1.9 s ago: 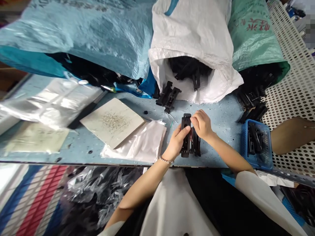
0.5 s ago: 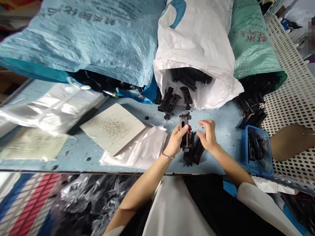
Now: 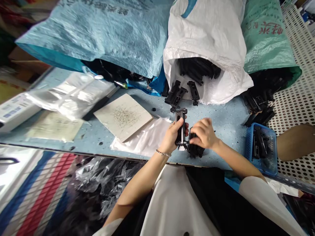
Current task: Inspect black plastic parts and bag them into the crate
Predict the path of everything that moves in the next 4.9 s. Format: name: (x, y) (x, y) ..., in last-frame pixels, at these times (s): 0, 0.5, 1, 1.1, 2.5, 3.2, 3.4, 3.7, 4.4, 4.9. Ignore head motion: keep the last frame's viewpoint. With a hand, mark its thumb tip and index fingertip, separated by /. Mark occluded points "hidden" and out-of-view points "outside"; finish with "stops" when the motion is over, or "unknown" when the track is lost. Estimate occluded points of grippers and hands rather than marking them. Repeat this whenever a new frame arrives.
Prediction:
black plastic part: (181, 128) (186, 140) (189, 148) (189, 148) hidden hidden hidden hidden hidden hidden
black plastic part: (193, 93) (193, 89) (187, 122) (189, 125) (188, 132) (181, 129) (181, 129) (173, 130) hidden hidden
black plastic part: (178, 98) (178, 98) (178, 98) (178, 98) (178, 98) (178, 98) (178, 98) (178, 98) (187, 127) (186, 140)
left hand: (186, 118)/(188, 120) (185, 131)/(182, 126) (187, 117)/(188, 112) (191, 123)/(187, 114) (191, 132)/(185, 119) (185, 124)/(182, 115) (182, 121)/(182, 115) (175, 126)/(176, 126) (189, 125)/(187, 117) (189, 134)/(189, 123)
right hand: (186, 135)/(190, 133) (190, 96)/(192, 94) (198, 121)/(196, 128) (198, 122)/(200, 123) (190, 127)/(199, 130) (189, 129)/(191, 134) (181, 146)/(187, 148) (181, 122)/(184, 128) (189, 131)/(194, 130) (194, 124)/(194, 125)

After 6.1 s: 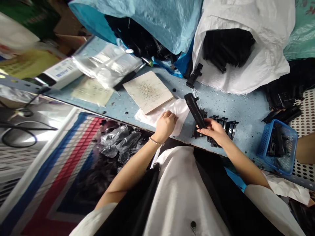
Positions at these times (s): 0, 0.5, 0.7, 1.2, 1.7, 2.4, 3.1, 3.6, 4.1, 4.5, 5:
black plastic part: (195, 113) (180, 101) (183, 97) (180, 99) (179, 122) hidden hidden hidden hidden hidden hidden
black plastic part: hidden (200, 117) (200, 117) (200, 117) (200, 117) (200, 123) (191, 112) (195, 115) (178, 125) (180, 117) hidden
black plastic part: hidden hidden hidden hidden (209, 123) (209, 123) (209, 123) (209, 123) (209, 123) (209, 123) (209, 131)
clear plastic bag: (176, 117) (171, 119) (171, 116) (170, 116) (172, 114) hidden hidden hidden hidden hidden hidden
clear plastic bag: hidden hidden hidden hidden hidden (171, 117) (174, 117) (174, 116) (173, 113) (180, 114) hidden
left hand: (178, 117)/(176, 120) (169, 115)/(167, 116) (171, 116)/(163, 113) (158, 114)/(163, 117) (167, 125)/(176, 111) unknown
right hand: (200, 131)/(200, 122) (184, 110)/(183, 112) (186, 110)/(183, 113) (183, 110)/(184, 113) (184, 126)/(179, 134) (197, 132)/(204, 127) (190, 124)/(188, 124) (195, 128)/(192, 130) (182, 132)/(175, 134) (182, 136)/(181, 133) (212, 123)/(203, 123)

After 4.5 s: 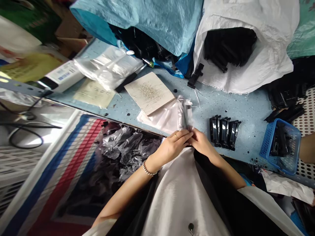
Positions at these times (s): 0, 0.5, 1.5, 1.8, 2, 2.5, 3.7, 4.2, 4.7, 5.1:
black plastic part: (215, 130) (212, 132) (195, 118) (188, 128) (175, 117) hidden hidden hidden hidden hidden
black plastic part: (224, 132) (224, 132) (224, 132) (224, 132) (224, 132) (221, 134) (187, 132) (168, 121) hidden hidden
black plastic part: (233, 134) (233, 134) (233, 134) (233, 134) (233, 134) (233, 134) (233, 134) (233, 134) (230, 136) (201, 118)
clear plastic bag: hidden hidden hidden hidden hidden (174, 117) (176, 113) (167, 118) hidden hidden
left hand: (186, 144)/(193, 133) (115, 151)/(109, 158) (166, 114)/(174, 108) (177, 127)/(186, 116) (182, 142)/(189, 132) (133, 138)/(135, 127) (166, 117)/(173, 107) (171, 146)/(177, 135) (111, 145)/(105, 153) (181, 121)/(180, 122)
right hand: (185, 137)/(184, 134) (215, 124)/(205, 123) (193, 128)/(192, 133) (187, 130)/(188, 135) (183, 137)/(180, 133) (226, 124)/(217, 123) (193, 138)/(192, 146) (187, 142)/(182, 137) (236, 127)/(227, 124) (207, 126)/(203, 125)

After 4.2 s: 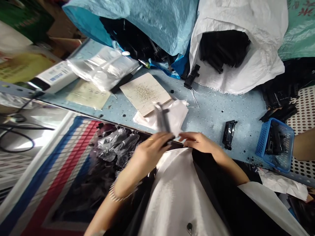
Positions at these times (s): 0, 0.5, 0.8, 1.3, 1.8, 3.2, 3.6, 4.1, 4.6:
black plastic part: (192, 77) (192, 77) (192, 77) (192, 77) (192, 77) (195, 80) (197, 113) (207, 111) (216, 124)
black plastic part: (229, 134) (227, 136) (197, 118) (183, 100) (181, 130) hidden hidden hidden hidden
left hand: (167, 146)/(173, 135) (106, 146)/(99, 154) (178, 121)/(177, 122) (166, 117)/(170, 116) (158, 121)/(168, 107) (108, 147)/(108, 150) (200, 108)/(199, 110) (209, 104)/(206, 109) (213, 120)/(215, 114)
right hand: (184, 142)/(179, 138) (232, 127)/(223, 124) (203, 126)/(200, 125) (182, 113)/(181, 116) (190, 137)/(188, 146) (192, 82)/(192, 81) (204, 116)/(202, 111) (204, 124)/(207, 127) (218, 74)/(219, 69)

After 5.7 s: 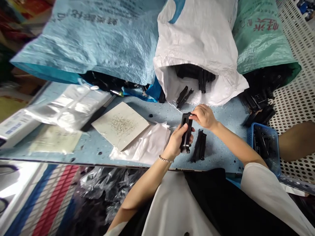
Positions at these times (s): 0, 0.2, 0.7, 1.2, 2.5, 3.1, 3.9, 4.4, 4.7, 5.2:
black plastic part: (186, 132) (183, 132) (190, 143) (193, 147) hidden hidden hidden hidden hidden hidden
black plastic part: (184, 97) (184, 97) (181, 100) (180, 124) hidden hidden hidden hidden hidden hidden
black plastic part: hidden hidden hidden hidden (183, 116) (180, 133) (184, 143) hidden hidden hidden
black plastic part: hidden hidden hidden hidden hidden hidden hidden (188, 125) (188, 136) (188, 142)
left hand: (188, 124)/(189, 127) (186, 122)/(188, 126) (189, 137)/(187, 129) (180, 121)/(180, 115) (182, 114)/(185, 112) (183, 125)/(185, 131) (184, 139)/(181, 130) (190, 119)/(181, 108) (192, 134)/(185, 122) (193, 141)/(187, 129)
right hand: (188, 117)/(190, 116) (188, 138)/(190, 133) (186, 100)/(178, 97) (186, 121)/(190, 120) (196, 121)/(191, 123) (191, 130)/(191, 124) unknown

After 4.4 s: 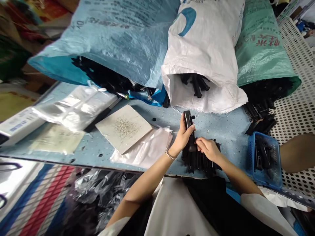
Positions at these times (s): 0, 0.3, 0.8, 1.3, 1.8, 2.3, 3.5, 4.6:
black plastic part: (190, 130) (190, 141) (190, 147) (188, 149) (180, 150) (180, 152) (173, 143) (187, 130)
clear plastic bag: hidden hidden hidden hidden hidden (147, 155) (147, 155) (155, 149)
left hand: (193, 125)/(184, 113) (195, 140)/(188, 128) (196, 147)/(190, 135) (194, 148)/(189, 135) (186, 147)/(182, 137) (185, 148)/(181, 139) (177, 137)/(175, 132) (154, 150)/(152, 153)
right hand: (197, 140)/(197, 143) (195, 132)/(197, 130) (195, 141)/(199, 137) (200, 138)/(200, 147) (187, 142)/(192, 142) (184, 142)/(192, 144) (188, 121)/(189, 125) (187, 150)/(186, 144)

